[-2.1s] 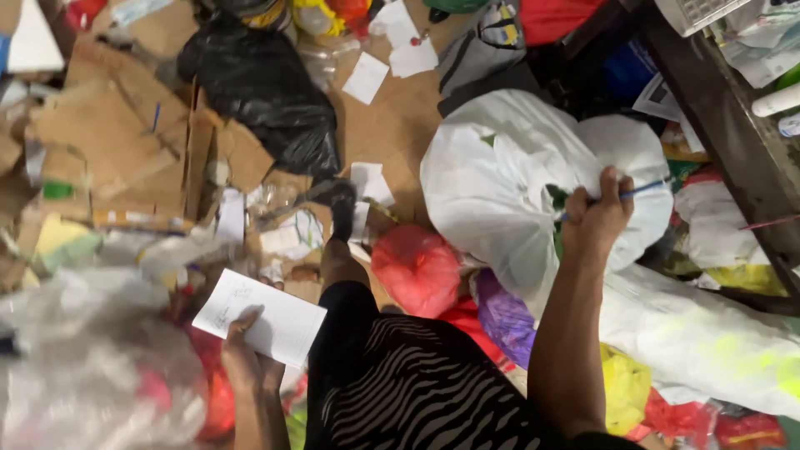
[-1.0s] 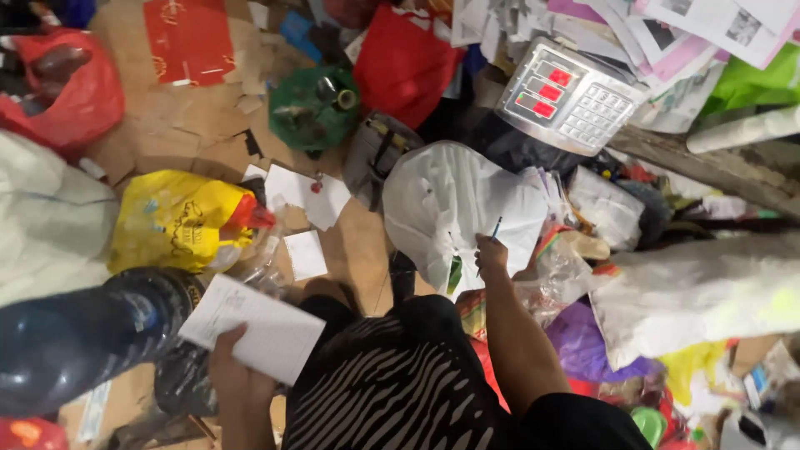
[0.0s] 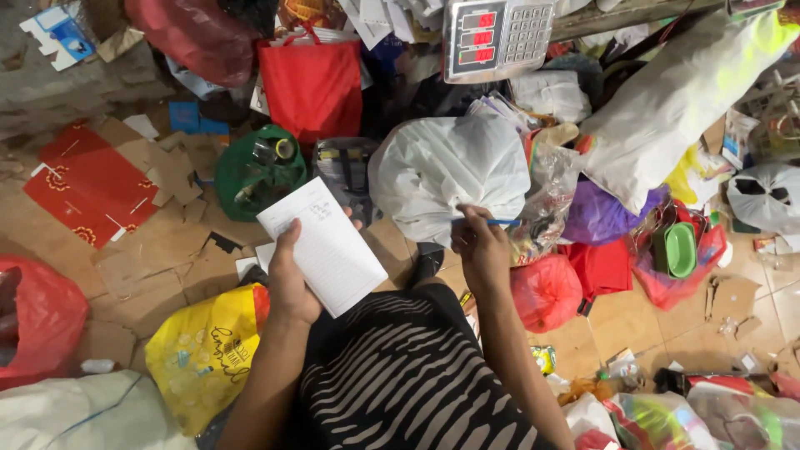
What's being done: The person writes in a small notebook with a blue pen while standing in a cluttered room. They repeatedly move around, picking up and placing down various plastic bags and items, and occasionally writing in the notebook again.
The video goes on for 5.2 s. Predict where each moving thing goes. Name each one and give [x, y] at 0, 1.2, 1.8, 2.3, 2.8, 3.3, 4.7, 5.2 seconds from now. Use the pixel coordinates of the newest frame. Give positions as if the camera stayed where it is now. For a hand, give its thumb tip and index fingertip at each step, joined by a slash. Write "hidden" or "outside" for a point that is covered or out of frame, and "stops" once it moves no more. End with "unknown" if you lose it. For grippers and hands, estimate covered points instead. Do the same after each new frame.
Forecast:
small white notebook: [322, 246] [373, 262] [453, 244] [499, 234] [510, 236] [503, 234] [498, 235] [497, 237]
blue pen: [490, 222] [417, 301] [503, 310] [552, 295] [566, 300] [563, 299] [552, 303] [554, 308]
left hand: [294, 220]/[330, 199] [311, 219]/[386, 201] [393, 205]/[464, 179] [446, 197]/[504, 177] [451, 195]/[512, 170] [441, 197]/[505, 172] [431, 198]/[504, 165] [434, 198]/[504, 168]
right hand: [471, 212]/[463, 209] [381, 278]/[378, 262] [443, 270]/[458, 260] [488, 256]/[505, 249] [497, 257]/[516, 254] [493, 256]/[512, 253] stops

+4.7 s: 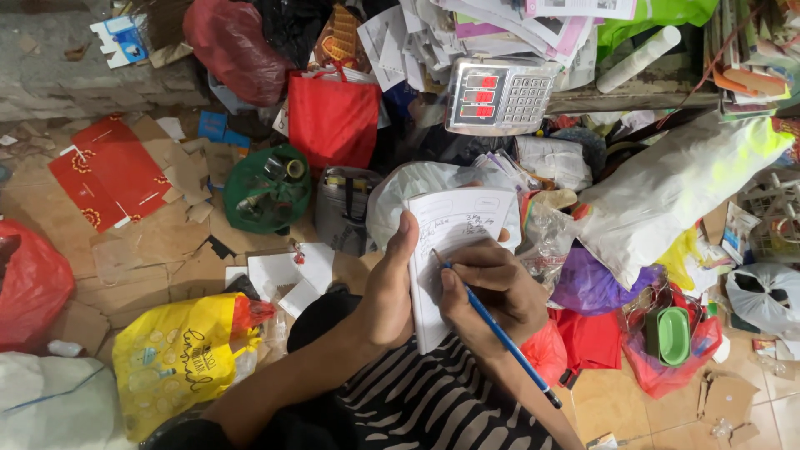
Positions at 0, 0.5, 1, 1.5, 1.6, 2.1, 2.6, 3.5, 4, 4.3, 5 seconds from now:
small white notebook: [456, 257] [456, 260] [460, 259] [397, 248] [397, 248] [422, 253] [429, 266] [422, 272] stops
blue pen: [495, 328] [496, 332] [502, 334] [599, 283] [593, 283] [501, 319] [505, 327] stops
left hand: [400, 212]/[473, 198] [404, 213]/[474, 201] [408, 212]/[478, 201] [395, 225]/[428, 203] [396, 238]/[420, 195] [414, 256]/[433, 228] [430, 272]/[457, 220] [426, 275]/[451, 209] [425, 270]/[447, 222] [422, 271]/[445, 227] [420, 271]/[442, 233]
right hand: [447, 271]/[462, 276] [447, 273]/[466, 276] [461, 270]/[476, 279] [582, 241]/[574, 245] [574, 245]/[566, 244] [455, 266]/[474, 258] [460, 268]/[480, 270] [457, 271]/[473, 273] stops

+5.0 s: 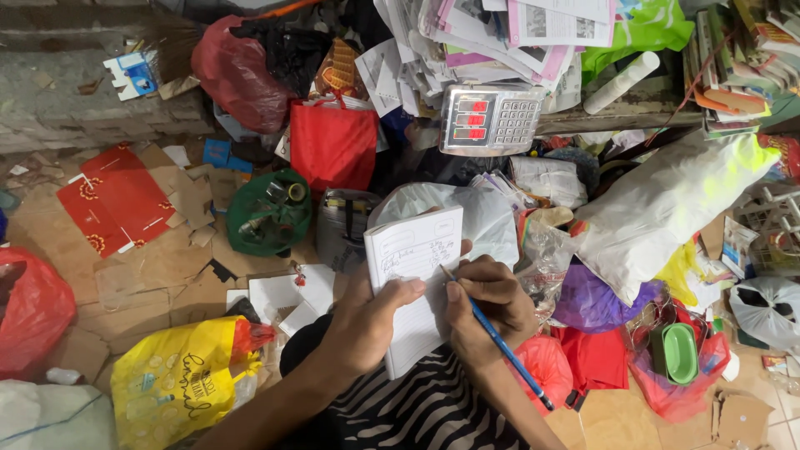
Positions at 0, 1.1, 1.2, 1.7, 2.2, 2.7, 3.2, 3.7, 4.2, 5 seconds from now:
small white notebook: [414, 288] [405, 289] [402, 286] [398, 289] [402, 309] [479, 329] [481, 315] [479, 277] [472, 278] [468, 277]
blue pen: [498, 337] [494, 337] [492, 335] [511, 336] [470, 343] [557, 384] [542, 315] [474, 281] [473, 271] [475, 268]
left hand: [414, 283]/[435, 246] [407, 285]/[424, 240] [406, 284]/[418, 236] [401, 283]/[420, 241] [399, 300]/[420, 270] [482, 319]/[479, 315] [483, 304]/[473, 298] [488, 276]/[468, 269] [474, 278]/[466, 274] [469, 281]/[461, 276]
right hand: [452, 282]/[465, 286] [452, 278]/[464, 283] [452, 277]/[463, 283] [473, 276]/[481, 285] [441, 317]/[437, 301] [533, 349]/[516, 344] [532, 316]/[521, 313] [482, 293]/[485, 290] [475, 282]/[478, 284] [477, 276]/[474, 273]

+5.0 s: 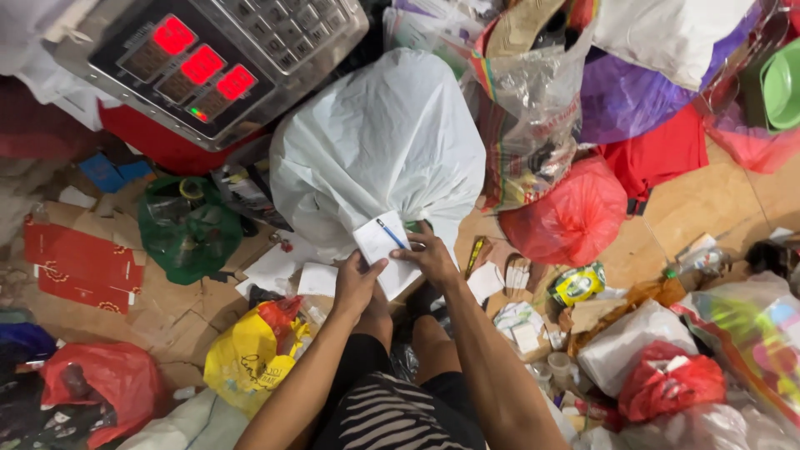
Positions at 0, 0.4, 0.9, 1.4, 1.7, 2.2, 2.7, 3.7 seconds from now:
small white notebook: [388, 254] [376, 270] [401, 274] [510, 334] [661, 368] outside outside outside
blue pen: [392, 236] [383, 245] [432, 246] [557, 321] [714, 375] outside outside outside
knotted white plastic bag: [378, 153] [373, 173] [409, 210] [487, 270] [616, 314] [791, 384] outside outside
left hand: [388, 263]/[382, 253] [381, 270]/[375, 263] [392, 280]/[386, 268] [497, 303]/[499, 295] [453, 231]/[449, 226] [433, 226]/[417, 226] [553, 182]/[544, 183] [584, 58]/[570, 51]
right hand: [393, 254]/[398, 238] [384, 266]/[382, 259] [416, 267]/[418, 265] [543, 335]/[529, 328] [689, 379]/[664, 368] outside outside outside

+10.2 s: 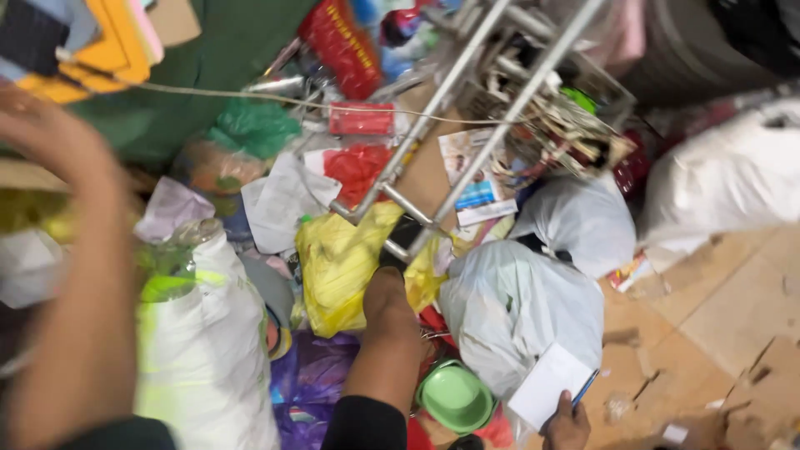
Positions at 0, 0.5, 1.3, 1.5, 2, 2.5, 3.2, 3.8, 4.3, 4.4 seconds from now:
small white notebook: [550, 387] outside outside outside outside outside outside outside outside outside
blue pen: [582, 390] outside outside outside outside outside outside outside outside outside
left hand: [18, 92]/[15, 88] outside/[546, 444] outside outside outside outside outside outside unknown
right hand: [567, 392]/[561, 391] outside outside outside outside outside outside outside outside outside

